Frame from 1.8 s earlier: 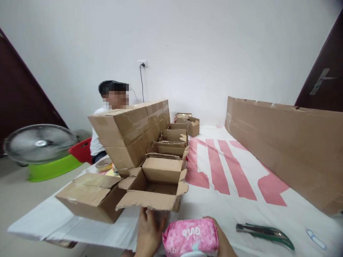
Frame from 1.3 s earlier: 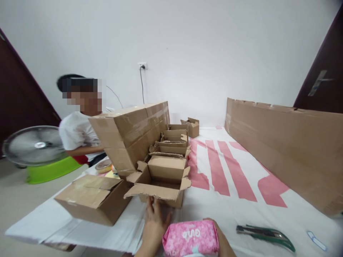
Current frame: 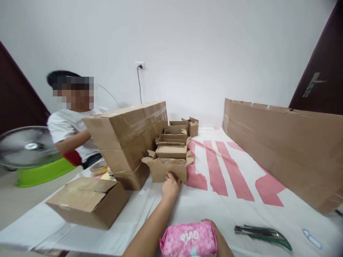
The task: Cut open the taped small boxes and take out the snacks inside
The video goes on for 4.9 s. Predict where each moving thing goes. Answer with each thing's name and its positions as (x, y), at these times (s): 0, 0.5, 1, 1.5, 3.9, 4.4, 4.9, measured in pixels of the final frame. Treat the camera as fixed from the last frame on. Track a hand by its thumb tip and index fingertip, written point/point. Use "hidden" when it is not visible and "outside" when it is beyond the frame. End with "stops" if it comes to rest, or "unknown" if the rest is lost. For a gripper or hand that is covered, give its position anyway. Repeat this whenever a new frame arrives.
open empty cardboard box: (168, 163) (170, 157) stops
pink soft packet: (189, 240) (189, 240) (189, 243) (189, 245) (166, 174) stops
small taped cardboard box: (89, 202) (89, 202) (89, 202) (89, 202) (162, 221) (196, 225) (194, 223)
left hand: (178, 178)/(168, 173) (179, 170)/(172, 167) unknown
right hand: outside/(200, 225) outside/(201, 224) outside/(200, 225) outside/(202, 223) (214, 238)/(210, 217) unknown

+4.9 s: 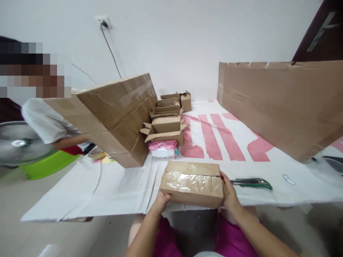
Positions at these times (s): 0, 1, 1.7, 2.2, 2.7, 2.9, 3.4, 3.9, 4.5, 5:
green utility knife: (252, 183) (192, 170) (203, 170) (197, 172) (211, 170) (224, 169) (239, 173) (247, 181) stops
left hand: (168, 195)/(171, 173) (175, 200)/(173, 172) (174, 200)/(172, 171) (175, 200)/(169, 169) (173, 200)/(170, 169) (174, 199)/(172, 170) (174, 198)/(175, 173) (176, 197)/(174, 172) (167, 191)/(172, 179) (167, 186)/(170, 175)
right hand: (221, 179)/(217, 170) (194, 172)/(184, 168) (195, 174)/(186, 170) (186, 177)/(180, 173) (199, 176)/(192, 172) (209, 174)/(201, 171) (234, 172)/(220, 167) (234, 179)/(228, 172) (232, 178)/(227, 171) (211, 179)/(208, 177)

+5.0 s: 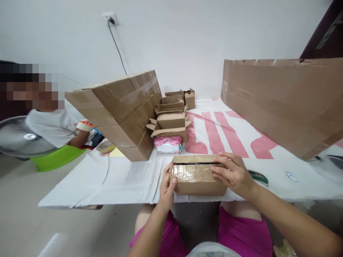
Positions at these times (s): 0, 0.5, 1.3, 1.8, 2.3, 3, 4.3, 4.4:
green utility knife: (254, 176) (254, 176) (254, 176) (254, 176) (254, 176) (239, 162) (187, 173) (187, 174)
right hand: (216, 172)/(213, 170) (225, 158)/(223, 161) (221, 154)/(220, 157) (276, 176)/(279, 182) unknown

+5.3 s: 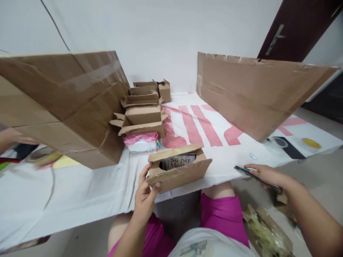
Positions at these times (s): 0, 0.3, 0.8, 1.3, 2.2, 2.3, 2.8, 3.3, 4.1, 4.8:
green utility knife: (256, 178) (253, 175) (226, 154) (204, 142) (178, 151) (177, 155) (178, 153) (178, 154) (180, 156) (200, 140)
left hand: (158, 183)/(160, 177) (139, 189)/(160, 183) (157, 182)/(159, 163) (155, 182)/(161, 167) (155, 182)/(162, 174) (155, 182)/(162, 174) (155, 182)/(162, 176) stops
right hand: (249, 168)/(244, 166) (248, 169)/(243, 167) (226, 158)/(223, 149) (209, 144)/(203, 140) (180, 150)/(174, 152) (180, 153)/(174, 154) (180, 150)/(175, 150) (180, 151)/(175, 151) (184, 150)/(178, 149) (196, 141)/(193, 141)

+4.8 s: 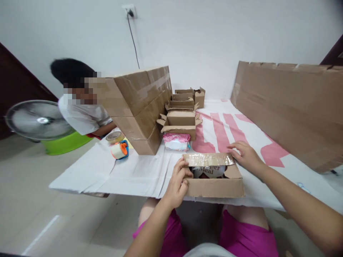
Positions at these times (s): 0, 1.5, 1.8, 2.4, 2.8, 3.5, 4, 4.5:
small taped cardboard box: (212, 176) (209, 175) (211, 176) (208, 177) (211, 177) (210, 173) (205, 171) (171, 154)
green utility knife: (234, 151) (273, 166) stops
white Super Meal snack pouch: (208, 171) (208, 171) (208, 171) (208, 171) (206, 168) (209, 156) (222, 152) (248, 156)
left hand: (188, 179)/(193, 177) (188, 179)/(192, 178) (189, 180)/(193, 178) (188, 181)/(193, 180) (188, 181)/(193, 179) (186, 178)/(177, 167) (180, 161)/(179, 154) (151, 148)/(138, 142)
right hand: (230, 151)/(226, 150) (262, 168)/(264, 170) (287, 197)/(289, 197) (227, 172)/(219, 175) (214, 170)/(212, 159) (225, 156)/(226, 158) (247, 149)/(245, 149) (266, 153)/(264, 155)

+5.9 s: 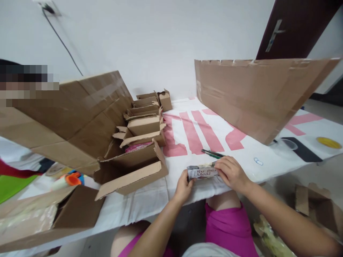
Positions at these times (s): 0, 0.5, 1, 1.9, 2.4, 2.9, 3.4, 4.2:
white Super Meal snack pouch: (203, 172) (203, 173) (205, 172) (201, 163) (201, 163) (201, 163) (200, 164) (192, 142)
left hand: (194, 179)/(193, 171) (193, 180)/(194, 173) (194, 180)/(194, 172) (200, 191)/(199, 192) (193, 186)/(194, 192) (191, 180)/(194, 183) (185, 174)/(185, 170) (189, 154)/(175, 143)
right hand: (218, 169)/(214, 169) (219, 164)/(215, 162) (228, 168)/(223, 165) (202, 189)/(201, 191) (201, 193)/(200, 195) (204, 190)/(203, 194) (215, 170)/(215, 166) (201, 146)/(203, 139)

